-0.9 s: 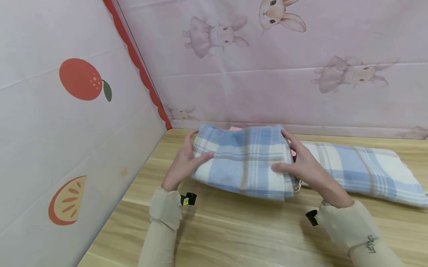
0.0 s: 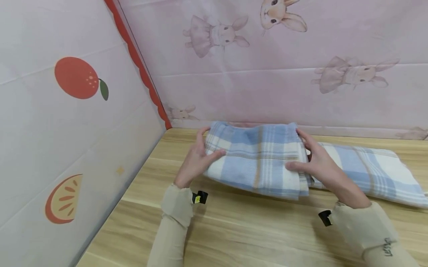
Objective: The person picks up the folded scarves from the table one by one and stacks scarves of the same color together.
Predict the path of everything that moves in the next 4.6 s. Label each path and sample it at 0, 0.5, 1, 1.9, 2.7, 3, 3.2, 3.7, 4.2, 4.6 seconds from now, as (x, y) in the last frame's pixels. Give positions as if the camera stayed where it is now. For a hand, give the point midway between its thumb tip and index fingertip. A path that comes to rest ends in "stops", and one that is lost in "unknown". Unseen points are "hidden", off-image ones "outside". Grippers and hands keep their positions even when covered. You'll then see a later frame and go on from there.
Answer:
folded blue and white plaid scarf: (257, 159) (266, 159) (277, 158) (292, 157) (305, 155) (311, 155) (315, 155) (325, 154) (336, 154) (345, 155)
left hand: (215, 138) (222, 138) (231, 139) (244, 138) (257, 135) (261, 135) (265, 135) (272, 135) (279, 135) (285, 137)
right hand: (287, 144) (296, 142) (307, 142) (324, 142) (339, 139) (345, 139) (349, 138) (359, 137) (372, 138) (381, 139)

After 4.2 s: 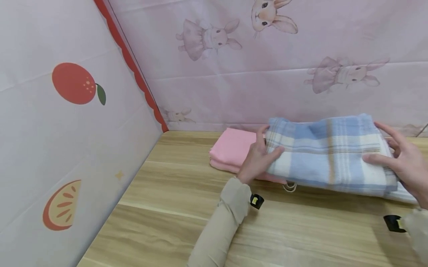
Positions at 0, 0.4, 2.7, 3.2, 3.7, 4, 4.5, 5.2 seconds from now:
folded blue and white plaid scarf: (329, 153) (337, 154) (362, 153) (360, 156) (359, 156) (357, 159) stops
left hand: (273, 135) (278, 137) (303, 142) (302, 143) (307, 141) (323, 140) (339, 144) (337, 150)

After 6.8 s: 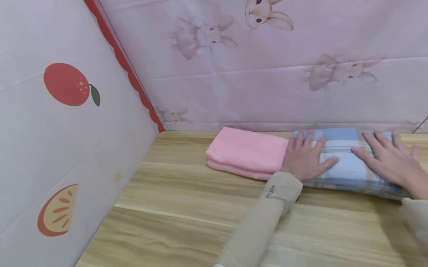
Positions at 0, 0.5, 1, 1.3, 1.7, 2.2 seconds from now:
left hand: (328, 148) (291, 142) (250, 144) (239, 144) (237, 148) (234, 151)
right hand: (358, 139) (332, 140) (285, 152) (265, 164) (263, 170) (262, 170)

